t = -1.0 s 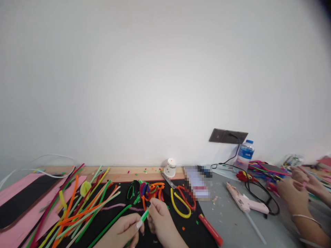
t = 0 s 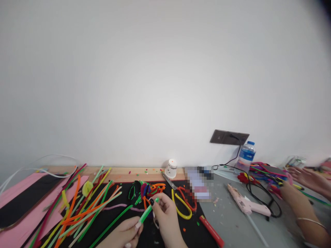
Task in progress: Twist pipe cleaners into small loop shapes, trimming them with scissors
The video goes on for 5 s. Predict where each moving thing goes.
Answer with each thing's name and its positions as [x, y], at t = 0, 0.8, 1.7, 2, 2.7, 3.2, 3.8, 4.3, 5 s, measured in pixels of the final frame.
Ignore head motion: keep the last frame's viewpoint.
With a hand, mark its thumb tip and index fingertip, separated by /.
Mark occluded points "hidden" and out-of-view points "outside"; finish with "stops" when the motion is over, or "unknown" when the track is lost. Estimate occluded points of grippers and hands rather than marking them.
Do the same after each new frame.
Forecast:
green and mint pipe cleaner bundle: [146, 213] [136, 209] [130, 214] [125, 215] [128, 215] [127, 216] [126, 216] [125, 217] [129, 218]
right hand: [152, 200]/[152, 203] [147, 214]/[146, 223] [132, 229]/[130, 236] [126, 235]/[128, 232] [136, 233]/[135, 228] [139, 226]/[136, 231] [141, 224]/[136, 227] [139, 223]/[134, 233] [135, 223]/[138, 227]

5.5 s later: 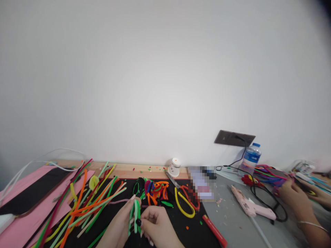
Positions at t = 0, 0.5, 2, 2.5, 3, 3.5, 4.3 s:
green and mint pipe cleaner bundle: [136, 213] [136, 214] [139, 217] [138, 219] stops
left hand: [140, 196]/[139, 202] [137, 198]/[136, 203] [149, 209]/[148, 215] [146, 207]/[145, 216] [145, 206]/[146, 211] [147, 207]/[149, 209] [146, 207]/[150, 204]
right hand: [138, 220]/[142, 224] [138, 219]/[142, 226] [141, 222]/[144, 232] [141, 222]/[148, 232] [141, 222]/[146, 231] [141, 222]/[150, 232] [140, 223]/[147, 231]

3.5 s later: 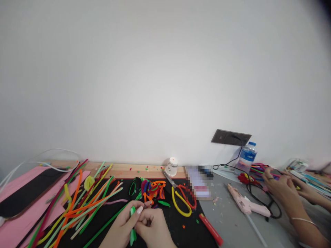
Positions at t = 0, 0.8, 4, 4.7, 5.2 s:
green and mint pipe cleaner bundle: [133, 220] [132, 220] [124, 213] [123, 199] [127, 202]
black pipe cleaner: hidden hidden [132, 210] [141, 203] [138, 206]
left hand: [142, 206]/[145, 208] [141, 207]/[146, 204] [136, 202]/[136, 211] [129, 195]/[131, 190] [132, 199]/[135, 187]
right hand: [136, 222]/[146, 231] [136, 223]/[142, 230] [132, 233]/[132, 229] [147, 202]/[143, 212] [146, 206]/[141, 214]

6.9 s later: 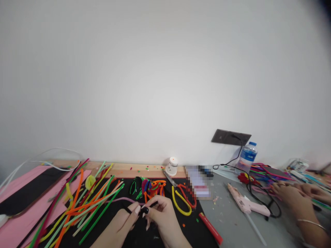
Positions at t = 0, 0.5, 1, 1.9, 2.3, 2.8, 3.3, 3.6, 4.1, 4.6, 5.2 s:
green and mint pipe cleaner bundle: hidden hidden hidden [138, 213] [138, 212] [138, 211] [139, 214] [137, 213] [129, 203] hidden hidden
black pipe cleaner: [140, 210] [136, 215] [138, 226] [145, 208] [146, 206] [147, 207] [148, 209] [150, 208] [145, 203] [145, 199] [144, 204]
left hand: [142, 206]/[146, 211] [141, 222]/[145, 213] [143, 225]/[146, 214] [141, 214]/[149, 208] [141, 213]/[146, 207] [137, 211]/[138, 219] [142, 214]/[143, 223] [140, 213]/[133, 227] [134, 200]/[130, 214] [137, 197]/[133, 214] [137, 199]/[132, 212]
right hand: [144, 211]/[146, 209] [138, 217]/[135, 214] [135, 217]/[137, 221] [153, 197]/[156, 201] [154, 197]/[157, 202] [156, 195]/[158, 200] [158, 194]/[159, 201] [157, 197]/[156, 199] [154, 199]/[153, 209] [158, 198]/[156, 207] [155, 205]/[151, 214]

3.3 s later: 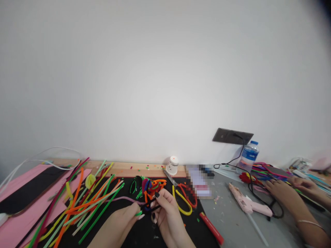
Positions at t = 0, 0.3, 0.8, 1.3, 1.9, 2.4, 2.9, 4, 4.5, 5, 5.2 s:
green and mint pipe cleaner bundle: [139, 214] [136, 213] [129, 203] hidden hidden hidden [131, 224] [133, 224] [137, 223] [139, 214] [138, 211]
black pipe cleaner: [148, 209] [149, 207] [145, 203] [145, 199] [143, 203] [145, 209] [147, 209] [145, 209] [144, 212] [147, 212] [147, 210]
left hand: [142, 213]/[143, 222] [140, 213]/[133, 226] [134, 199]/[129, 214] [137, 197]/[133, 214] [137, 198]/[131, 211] [141, 201]/[138, 214] [143, 208]/[139, 220] [143, 211]/[135, 223] [143, 215]/[137, 225] [146, 212]/[140, 226] [145, 208]/[138, 218]
right hand: [158, 194]/[159, 201] [157, 197]/[156, 198] [154, 199]/[153, 208] [158, 197]/[156, 206] [155, 205]/[151, 214] [139, 213]/[141, 209] [139, 212]/[144, 213] [143, 216]/[144, 220] [143, 214]/[150, 223] [148, 205]/[153, 215] [149, 209]/[148, 199]

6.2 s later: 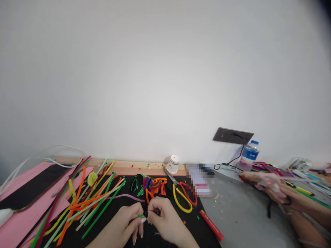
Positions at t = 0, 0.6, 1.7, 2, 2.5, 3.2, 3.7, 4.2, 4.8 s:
green and mint pipe cleaner bundle: [141, 216] [133, 212] [148, 205] [145, 206] [147, 207] [146, 207] [143, 212] [148, 213] [146, 203]
black pipe cleaner: [146, 212] [143, 201] [143, 191] [141, 192] [141, 194] [139, 198] [147, 201] [150, 213] [151, 201]
left hand: [147, 216]/[142, 227] [142, 198]/[139, 206] [149, 191]/[145, 195] [147, 194]/[143, 200] [144, 195]/[146, 189] [143, 192]/[145, 195] [145, 195]/[146, 194] [151, 211]/[148, 217] [148, 199]/[144, 209]
right hand: [152, 216]/[151, 223] [144, 207]/[147, 202] [151, 199]/[153, 200] [151, 199]/[152, 203] [149, 196]/[151, 201] [149, 196]/[151, 201] [151, 196]/[153, 200] [156, 198]/[157, 193] [155, 193]/[159, 201]

